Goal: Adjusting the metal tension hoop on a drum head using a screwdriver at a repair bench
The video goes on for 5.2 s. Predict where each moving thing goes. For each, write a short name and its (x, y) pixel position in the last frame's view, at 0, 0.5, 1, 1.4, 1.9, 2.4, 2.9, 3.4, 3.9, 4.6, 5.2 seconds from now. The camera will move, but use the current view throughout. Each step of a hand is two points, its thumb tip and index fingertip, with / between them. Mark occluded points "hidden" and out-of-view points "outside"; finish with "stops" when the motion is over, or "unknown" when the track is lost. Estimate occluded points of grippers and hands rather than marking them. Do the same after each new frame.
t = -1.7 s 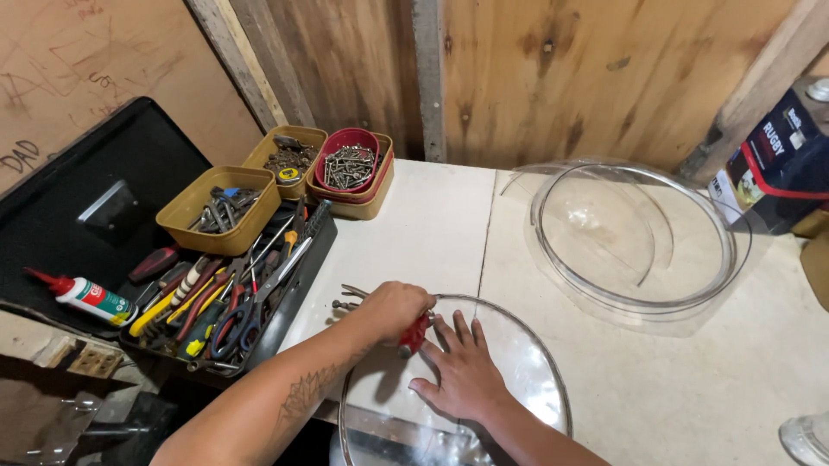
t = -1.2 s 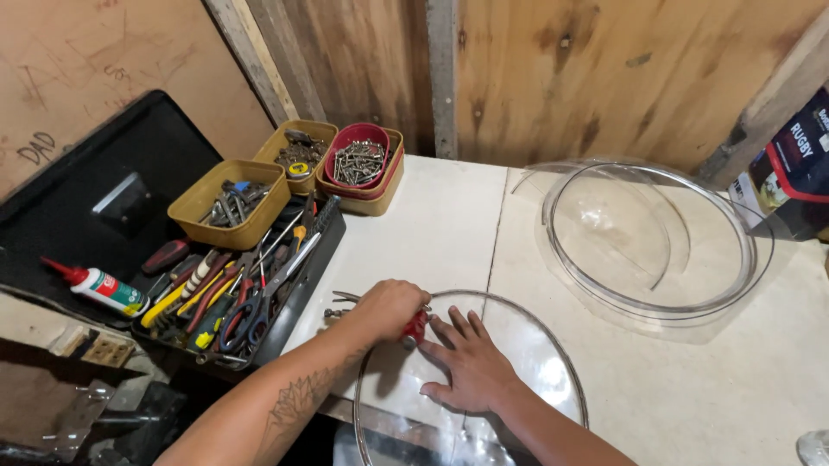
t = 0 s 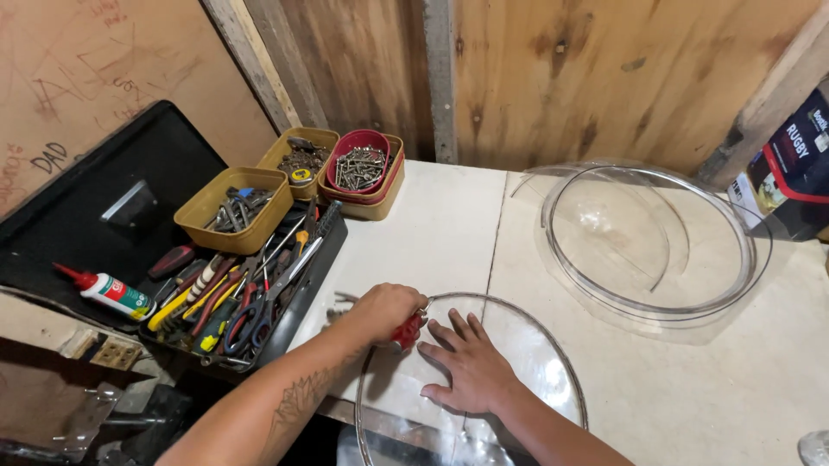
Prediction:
red screwdriver clamped in locking pliers: (409, 324) (410, 318) (414, 332) (417, 330) (419, 332) (422, 327) (422, 320) (430, 332) (427, 329) (428, 330) (429, 319)
left hand: (416, 323)/(413, 317) (415, 327)/(414, 320) (417, 328)/(417, 320) (422, 321)/(419, 320) (426, 321)/(424, 317) (427, 320)/(427, 315) (430, 318)/(424, 318) (434, 321)/(441, 315) (435, 320)/(435, 316) (440, 320)/(439, 314) (433, 313)/(433, 310)

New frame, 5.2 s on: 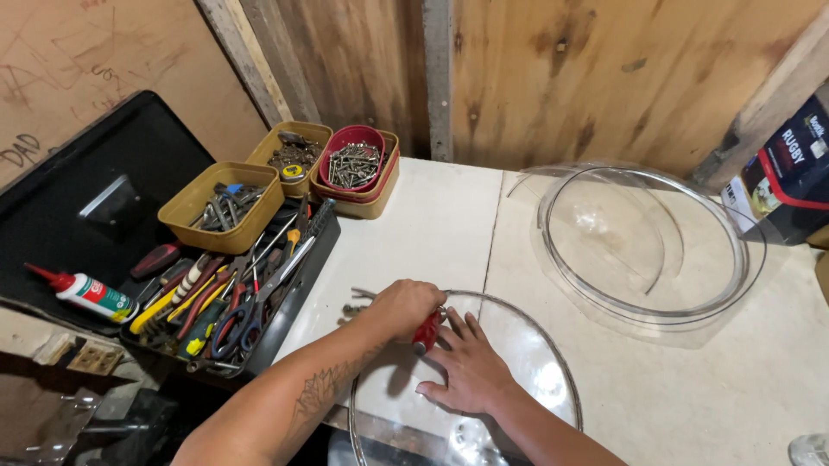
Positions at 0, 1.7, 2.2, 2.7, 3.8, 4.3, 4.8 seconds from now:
red screwdriver clamped in locking pliers: (426, 322) (445, 368) (445, 368) (445, 368) (441, 370) (427, 351) (392, 342)
clear drum head with metal hoop: (465, 396) (464, 389) (464, 389) (464, 389) (464, 389) (460, 396) (442, 415)

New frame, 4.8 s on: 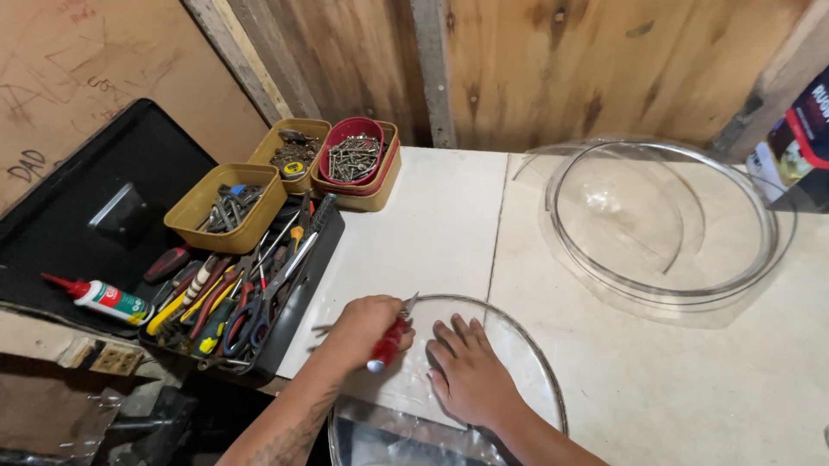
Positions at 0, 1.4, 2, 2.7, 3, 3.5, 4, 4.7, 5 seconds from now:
left hand: (405, 337)/(395, 332) (394, 324)/(402, 320) (397, 324)/(400, 321) (388, 324)/(393, 322) (389, 325)/(396, 321) (391, 318)/(396, 323) (399, 322)/(401, 323) (400, 322)/(401, 318) (409, 323)/(408, 319)

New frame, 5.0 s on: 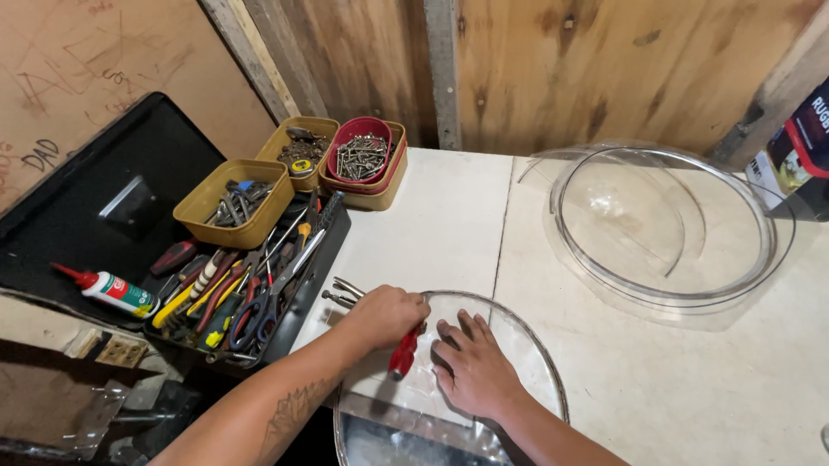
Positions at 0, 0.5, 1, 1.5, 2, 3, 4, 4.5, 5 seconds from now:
red screwdriver clamped in locking pliers: (407, 335) (409, 327) (409, 319) (414, 323) (415, 324) (419, 333) (419, 325) (423, 335) (426, 331)
left hand: (417, 320)/(415, 316) (410, 313)/(413, 313) (415, 316)/(414, 312) (412, 310)/(416, 311) (420, 314)/(416, 314) (426, 315)/(425, 315) (426, 319)/(422, 315) (435, 317)/(430, 316) (436, 314)/(435, 311)

